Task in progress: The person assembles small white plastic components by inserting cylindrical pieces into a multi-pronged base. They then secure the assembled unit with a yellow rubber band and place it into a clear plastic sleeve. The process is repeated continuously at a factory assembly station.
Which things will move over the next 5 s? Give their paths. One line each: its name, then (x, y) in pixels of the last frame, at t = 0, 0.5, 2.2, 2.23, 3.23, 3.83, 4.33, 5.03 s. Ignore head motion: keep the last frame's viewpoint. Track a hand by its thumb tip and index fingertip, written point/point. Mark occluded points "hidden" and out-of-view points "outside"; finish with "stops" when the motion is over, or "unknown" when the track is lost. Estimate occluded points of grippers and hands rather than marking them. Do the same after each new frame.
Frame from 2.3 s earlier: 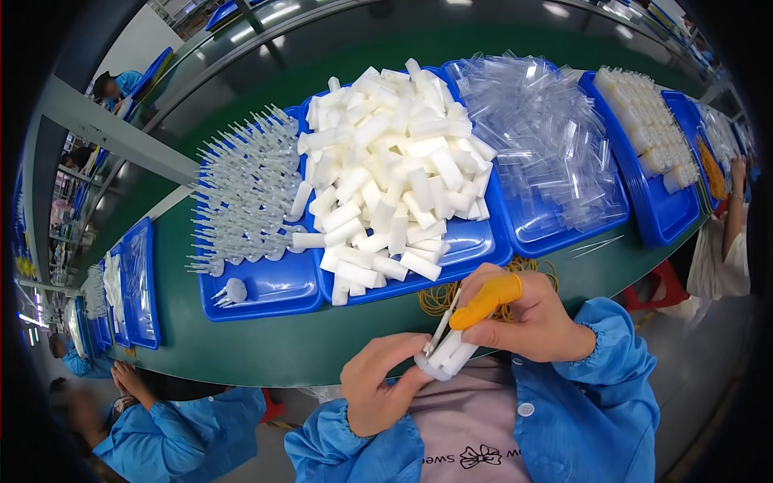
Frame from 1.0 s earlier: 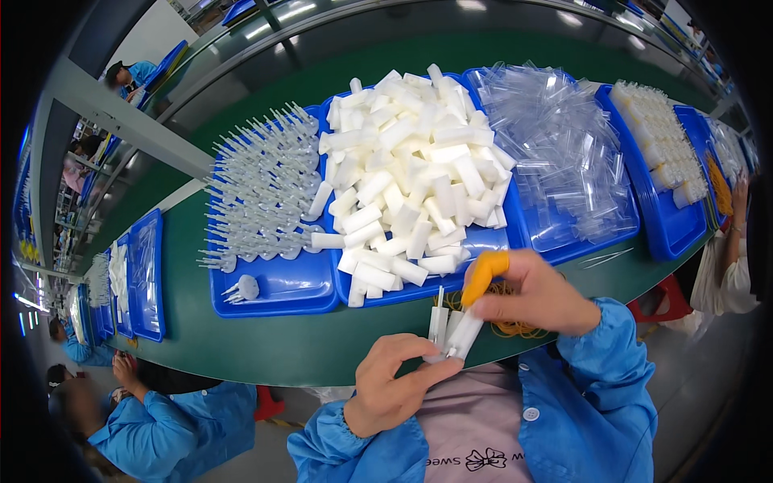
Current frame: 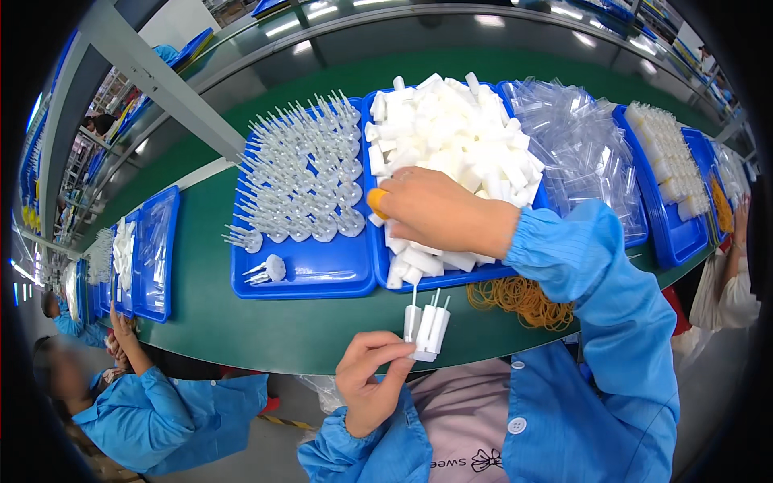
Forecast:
white multi-pronged plastic base: (424, 338) (445, 333) (462, 317) (460, 316) (489, 324) (499, 331) (501, 334) (506, 350)
white cylindrical piece: (378, 217) (518, 179) hidden hidden hidden hidden hidden hidden
clear plastic sleeve: hidden hidden hidden hidden (574, 283) (559, 299) (549, 313) (550, 332)
left hand: (410, 357)/(408, 344) (435, 353)/(430, 344) (462, 340)/(428, 279) (460, 337)/(427, 277) (475, 347)/(469, 300) (490, 353)/(489, 311) (491, 355)/(493, 312) (489, 363)/(504, 328)
right hand: (398, 232)/(392, 215) (505, 196)/(490, 166) (570, 234)/(582, 214) (569, 231)/(581, 216) (593, 292)/(589, 270) (566, 309)/(571, 273) (564, 322)/(562, 304) (564, 349)/(555, 352)

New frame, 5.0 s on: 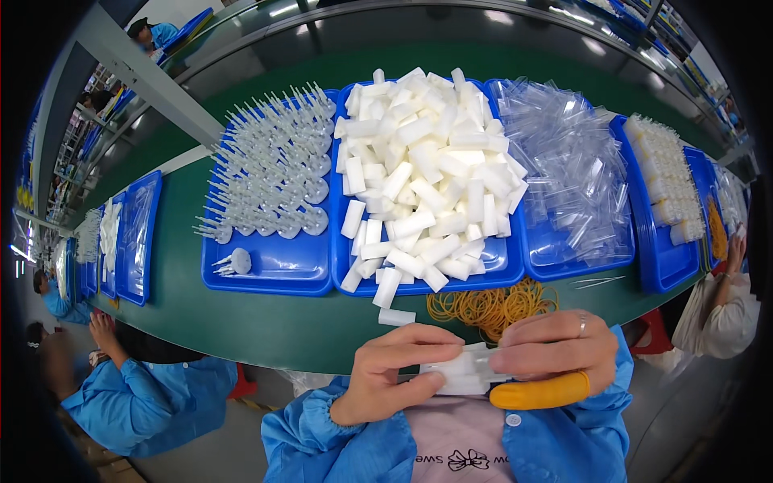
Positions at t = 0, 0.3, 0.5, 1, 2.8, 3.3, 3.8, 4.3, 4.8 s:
white multi-pronged plastic base: (454, 371) (448, 360) (441, 341) (444, 338) (458, 332) (472, 335) (477, 341) (483, 341) (463, 322)
clear plastic sleeve: (498, 363) (503, 353) (496, 334) (486, 335) (471, 343) hidden hidden hidden hidden
clear plastic sleeve: hidden hidden hidden hidden hidden (552, 304) (540, 316) (525, 320) (513, 315)
left hand: (437, 381)/(454, 349) (437, 373)/(442, 333) (437, 361)/(437, 328) (435, 360)/(451, 345) (438, 358)/(433, 318) (458, 366)/(445, 325) (462, 371)/(449, 333) (465, 379)/(473, 337) (446, 350)/(435, 305)
right hand: (514, 381)/(498, 387) (506, 374)/(507, 343) (506, 344)/(514, 310) (510, 327)/(516, 305) (579, 240)/(595, 219) (574, 293)/(587, 248) (545, 313)/(563, 283) (529, 325)/(538, 301) (527, 317)/(538, 294)

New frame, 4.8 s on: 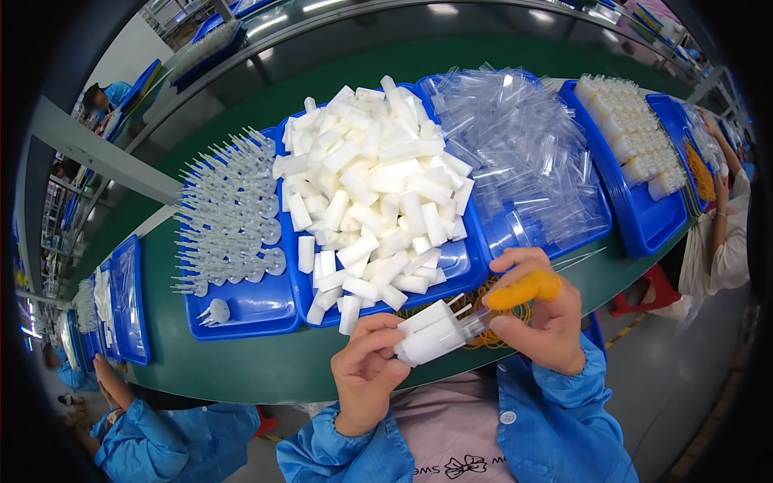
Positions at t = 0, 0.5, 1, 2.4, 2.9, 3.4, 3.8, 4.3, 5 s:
white multi-pronged plastic base: (426, 337) (441, 353) (417, 332) (443, 353) (445, 353) (452, 354) (461, 348) (452, 341) (455, 360)
clear plastic sleeve: (473, 324) (457, 361) (433, 343) hidden hidden hidden hidden hidden hidden
clear plastic sleeve: hidden hidden hidden (504, 328) (518, 303) (505, 313) (499, 315) (503, 328) (486, 364)
left hand: (414, 367)/(394, 325) (432, 387)/(409, 347) (404, 364)/(384, 325) (442, 387)/(413, 361) (443, 386)/(413, 363) (447, 388)/(421, 367) (454, 382)/(452, 340) (443, 372)/(426, 339) (446, 395)/(424, 360)
right hand: (491, 322)/(496, 298) (479, 365)/(485, 349) (517, 246)/(526, 223) (490, 348)/(504, 293) (523, 309)/(513, 263) (502, 326)/(498, 273) (490, 340)/(499, 277) (521, 327)/(512, 284) (497, 369)/(507, 348)

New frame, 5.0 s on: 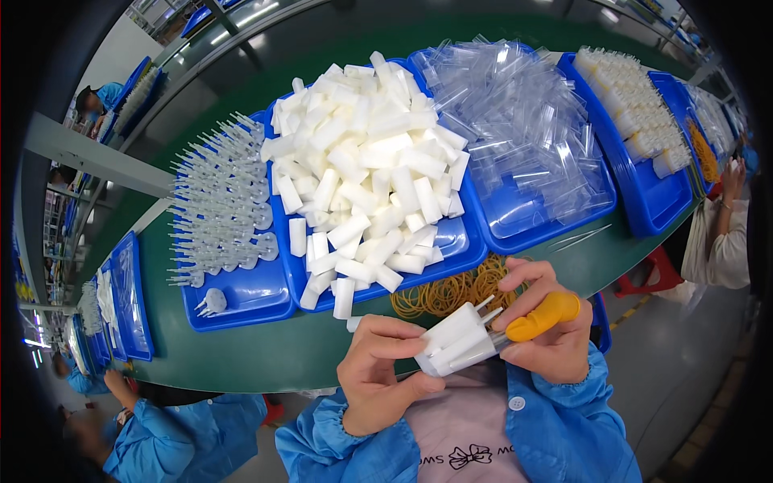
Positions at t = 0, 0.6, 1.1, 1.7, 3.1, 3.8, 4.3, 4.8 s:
white multi-pronged plastic base: (453, 344) (419, 313) (435, 322) (451, 327) (463, 337) (431, 311) (429, 315) (421, 315)
clear plastic sleeve: (486, 349) (435, 324) hidden hidden hidden hidden hidden hidden
clear plastic sleeve: hidden hidden (535, 272) (504, 298) (481, 334) hidden hidden hidden
left hand: (444, 382)/(421, 345) (409, 347)/(382, 311) (426, 356)/(399, 325) (447, 365)/(435, 322) (452, 371)/(431, 330) (413, 347)/(394, 309) (411, 351)/(389, 314) (402, 343)/(387, 313)
right hand: (498, 354)/(508, 332) (544, 261)/(554, 221) (544, 286)/(543, 244) (516, 314)/(521, 266) (496, 345)/(511, 318) (570, 220)/(581, 191) (518, 230)/(521, 207) (540, 250)/(544, 222)

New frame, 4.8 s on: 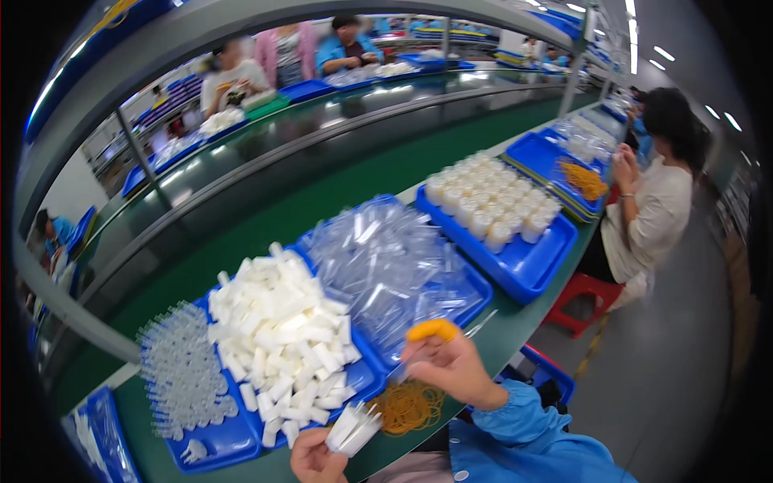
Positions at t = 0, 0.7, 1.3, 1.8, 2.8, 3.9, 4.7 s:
white multi-pronged plastic base: (350, 432) (355, 432) (358, 432) (364, 435) (381, 434) (384, 433) (389, 460)
clear plastic sleeve: (408, 366) (395, 394) (385, 393) (395, 392) (404, 403) (396, 412) hidden
left hand: (344, 454)/(324, 436) (348, 457)/(328, 437) (353, 459)/(331, 444) (359, 459)/(339, 443) (388, 461)/(355, 440) (398, 458)/(346, 412) (391, 472)/(409, 438)
right hand: (410, 366)/(408, 345) (403, 388)/(390, 363) (397, 391)/(386, 366) (406, 387)/(397, 359) (413, 403)/(407, 369) (406, 420)/(394, 390) outside/(367, 440)

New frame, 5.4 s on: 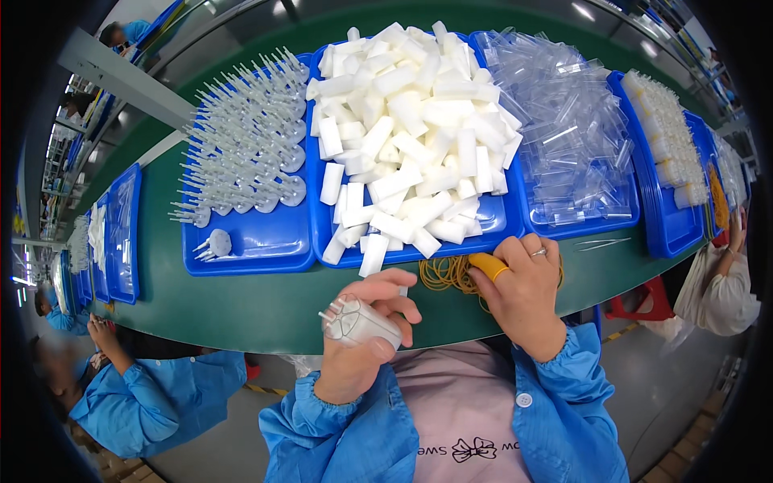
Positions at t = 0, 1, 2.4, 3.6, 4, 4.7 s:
white multi-pronged plastic base: (364, 326) (408, 323) (385, 371) (383, 314) (386, 310) (449, 313)
yellow rubber band: hidden hidden (464, 383) (384, 318) (386, 313) (448, 317)
metal tweezers: (603, 243) (603, 243) (603, 243) (603, 243) (587, 262) (630, 274)
left hand: (395, 346)/(390, 278) (452, 339)/(445, 293) (446, 394)/(422, 331) (336, 302)/(395, 266) (341, 276)/(416, 273) (410, 281)/(465, 278)
right hand: (481, 274)/(487, 265) (472, 275)/(473, 272) (547, 399)/(509, 377) (598, 260)/(603, 253) (594, 277)/(601, 271) (622, 272)/(622, 264)

